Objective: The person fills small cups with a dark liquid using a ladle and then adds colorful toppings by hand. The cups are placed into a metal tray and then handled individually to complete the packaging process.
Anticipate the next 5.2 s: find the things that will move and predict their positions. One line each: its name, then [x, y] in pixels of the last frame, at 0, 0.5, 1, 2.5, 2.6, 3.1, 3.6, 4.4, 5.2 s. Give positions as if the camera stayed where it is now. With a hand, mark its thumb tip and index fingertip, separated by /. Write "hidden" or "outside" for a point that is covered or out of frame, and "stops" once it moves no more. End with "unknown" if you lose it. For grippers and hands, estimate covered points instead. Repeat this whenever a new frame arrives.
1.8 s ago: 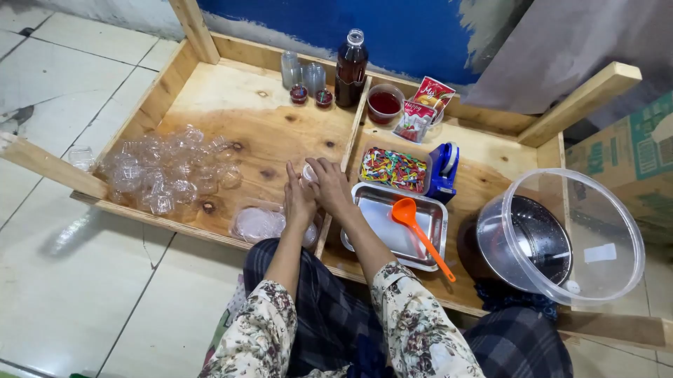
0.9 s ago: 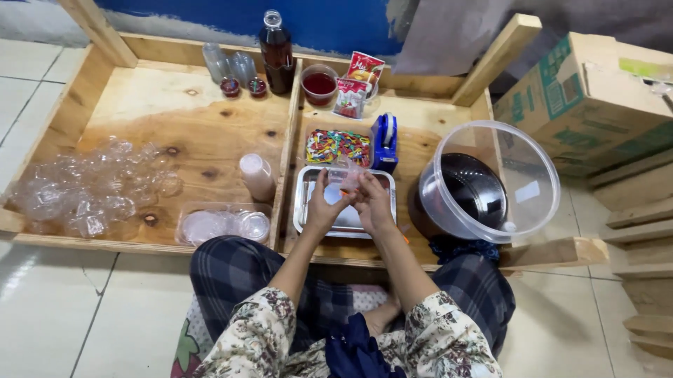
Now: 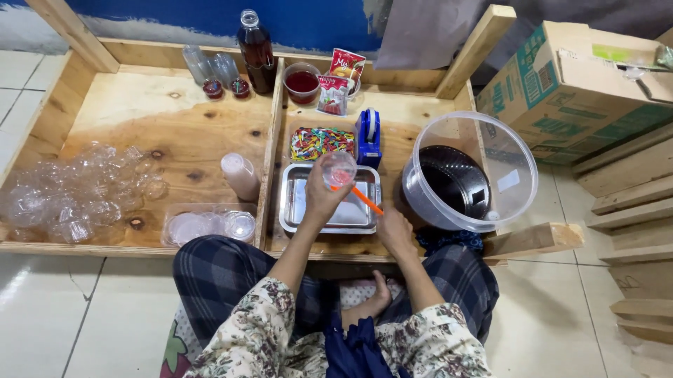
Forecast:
small clear plastic cup: [338, 169] [352, 182] [372, 192] [376, 196] [377, 195] [366, 196] [370, 196] [373, 198] [367, 199]
orange plastic ladle: [360, 194] [473, 181] [427, 181] [445, 197] [443, 204] [452, 167] [426, 189] [421, 182] [437, 181]
left hand: [357, 186]/[330, 154] [366, 199]/[342, 168] [379, 207]/[364, 177] [383, 211]/[369, 180] [384, 211]/[369, 181] [373, 211]/[359, 181] [377, 212]/[362, 180] [379, 213]/[365, 183] [373, 215]/[359, 184]
right hand: [379, 216]/[377, 210] [502, 208]/[501, 199] [436, 172]/[434, 174] [455, 194]/[455, 195] [452, 203]/[450, 201] [465, 164]/[461, 167] [435, 183]/[429, 188] [435, 177]/[432, 180] [449, 172]/[449, 174]

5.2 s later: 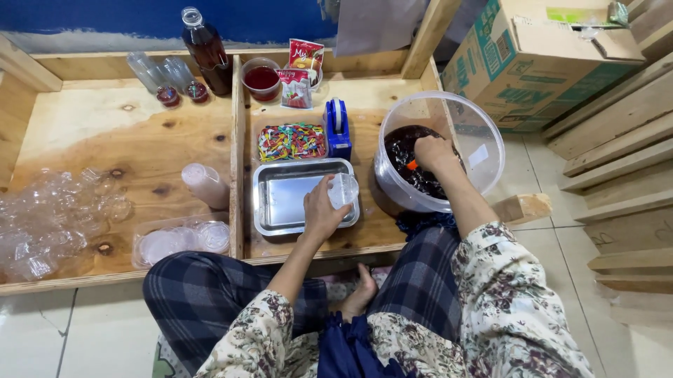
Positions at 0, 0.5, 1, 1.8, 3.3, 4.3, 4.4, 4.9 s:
orange plastic ladle: [412, 165] [409, 169] [419, 160] [396, 160] [408, 149] [407, 178] stops
right hand: [424, 154]/[424, 156] [420, 166]/[417, 171] [434, 151]/[429, 158] [407, 154]/[404, 156] [418, 145]/[415, 150] [416, 164]/[416, 167] [411, 168]/[408, 172] [425, 155]/[423, 162]

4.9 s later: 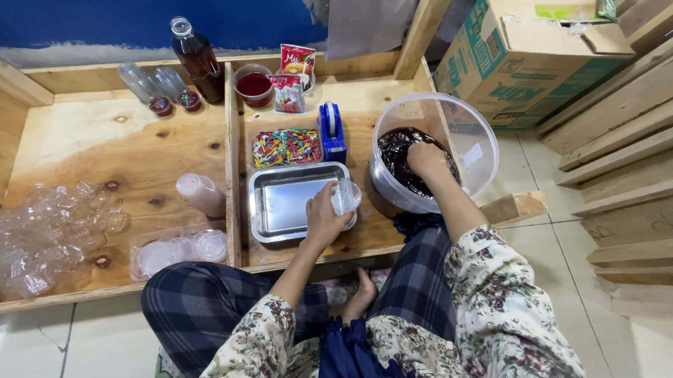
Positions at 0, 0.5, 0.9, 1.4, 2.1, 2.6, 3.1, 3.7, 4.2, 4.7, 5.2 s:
small clear plastic cup: [346, 197] [339, 197] [345, 197] [346, 198] [345, 199] [353, 201] [351, 202] [349, 203] [349, 199] [336, 188] [334, 190]
orange plastic ladle: [405, 180] [408, 178] [410, 177] [422, 157] [406, 149] [403, 178] [404, 155] [419, 160] [446, 155] [405, 166] [370, 186]
left hand: [354, 213]/[336, 183] [347, 213]/[330, 184] [353, 212]/[336, 183] [353, 213]/[336, 183] [352, 215]/[337, 185] [359, 217]/[345, 187] [358, 217]/[342, 188] [360, 217]/[341, 187] [358, 215]/[339, 185] [346, 204]/[325, 175] [345, 203]/[323, 174]
right hand: [419, 155]/[418, 162] [410, 143]/[409, 149] [420, 173]/[419, 173] [432, 156]/[433, 155] [416, 146]/[415, 148] [410, 179]/[410, 179] [411, 156]/[409, 153] [433, 154]/[430, 155] [492, 149]/[481, 151] [456, 158]/[444, 162] [397, 200]/[393, 196]

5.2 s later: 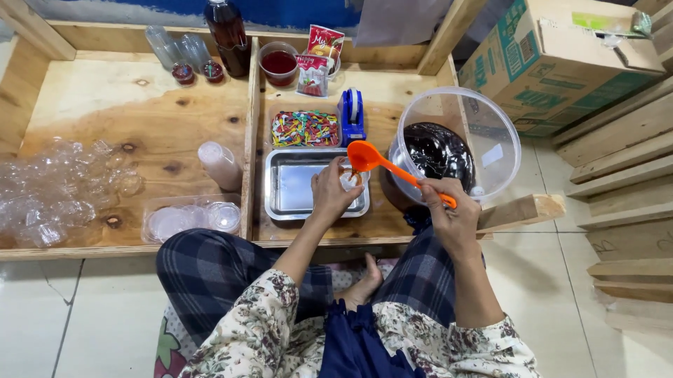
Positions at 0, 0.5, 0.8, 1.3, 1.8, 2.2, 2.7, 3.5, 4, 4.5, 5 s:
small clear plastic cup: [352, 175] [360, 173] [359, 177] [360, 180] [364, 176] [358, 173] [361, 170] [362, 173] [371, 169] [360, 168] [360, 169]
orange plastic ladle: [397, 171] [450, 163] [445, 153] [452, 161] [451, 162] [395, 176] [461, 160] [455, 166] [466, 162] [417, 168] [398, 174]
left hand: [362, 190]/[343, 159] [370, 191]/[350, 159] [368, 191]/[350, 162] [367, 196]/[350, 166] [373, 192]/[355, 160] [367, 188]/[346, 157] [371, 185]/[351, 155] [371, 189]/[352, 159] [378, 186]/[361, 154] [371, 182]/[351, 153] [371, 183]/[349, 153]
right hand: [423, 187]/[419, 183] [491, 183]/[482, 181] [472, 159]/[469, 160] [493, 158]/[480, 160] [509, 162]/[495, 162] [422, 201]/[418, 194] [516, 177]/[501, 172] [499, 164]/[490, 164] [526, 167]/[517, 167] [457, 176]/[448, 175] [425, 202]/[421, 196]

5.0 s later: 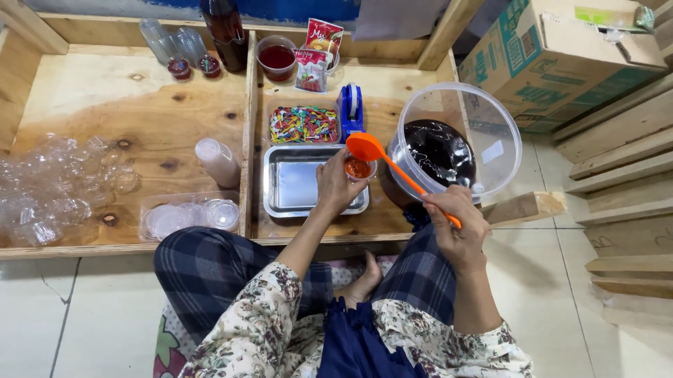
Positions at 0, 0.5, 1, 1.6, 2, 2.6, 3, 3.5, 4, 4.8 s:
small clear plastic cup: [360, 166] [361, 167] [361, 170] [367, 170] [357, 169] [344, 168] [338, 170] [328, 175] [325, 180] [323, 182]
orange plastic ladle: [400, 172] [473, 154] [437, 166] [474, 160] [417, 167] [369, 171] [355, 173] [350, 165] [346, 169] [340, 185]
left hand: [371, 180]/[349, 150] [369, 184]/[352, 151] [372, 186]/[353, 155] [376, 186]/[357, 153] [370, 182]/[351, 153] [357, 181]/[335, 154] [349, 183]/[329, 157] [336, 189]/[319, 163] [333, 194]/[317, 169] [327, 197]/[310, 168]
right hand: [426, 201]/[423, 194] [518, 172]/[513, 167] [463, 163]/[456, 164] [533, 167]/[524, 166] [459, 171]/[451, 170] [399, 191]/[395, 186] [383, 200]/[380, 196] [368, 189]/[366, 184] [357, 214]/[353, 202] [350, 223]/[348, 211]

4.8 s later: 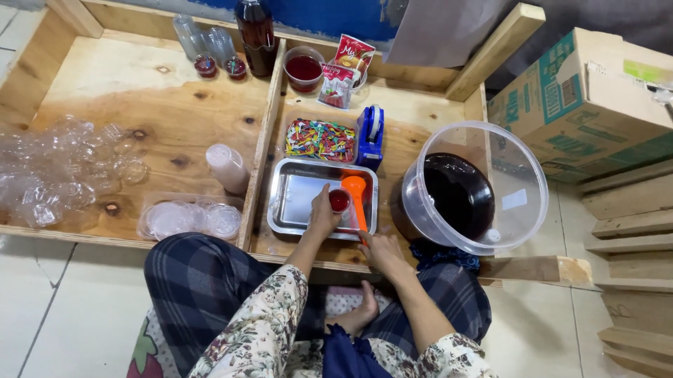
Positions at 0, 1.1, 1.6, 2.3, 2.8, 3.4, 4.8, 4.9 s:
small clear plastic cup: [339, 201] [335, 202] [335, 202] [335, 202] [335, 202] [335, 202] [327, 208] [327, 207]
orange plastic ladle: [360, 212] [303, 228] stops
small clear plastic lid: hidden hidden hidden hidden [227, 203] [343, 197] [327, 205] [327, 204]
left hand: [341, 217]/[328, 185] [216, 201]/[214, 198] [217, 204]/[215, 204] [205, 200]/[205, 203] [201, 201]/[202, 203] [268, 205]/[279, 200] [318, 214]/[317, 190] [318, 214]/[317, 191]
right hand: [361, 246]/[360, 234] [235, 224]/[230, 213] [233, 219]/[235, 208] [234, 218]/[238, 210] [234, 199]/[236, 195] [358, 198]/[364, 191] [329, 214]/[333, 191] [327, 215]/[332, 191]

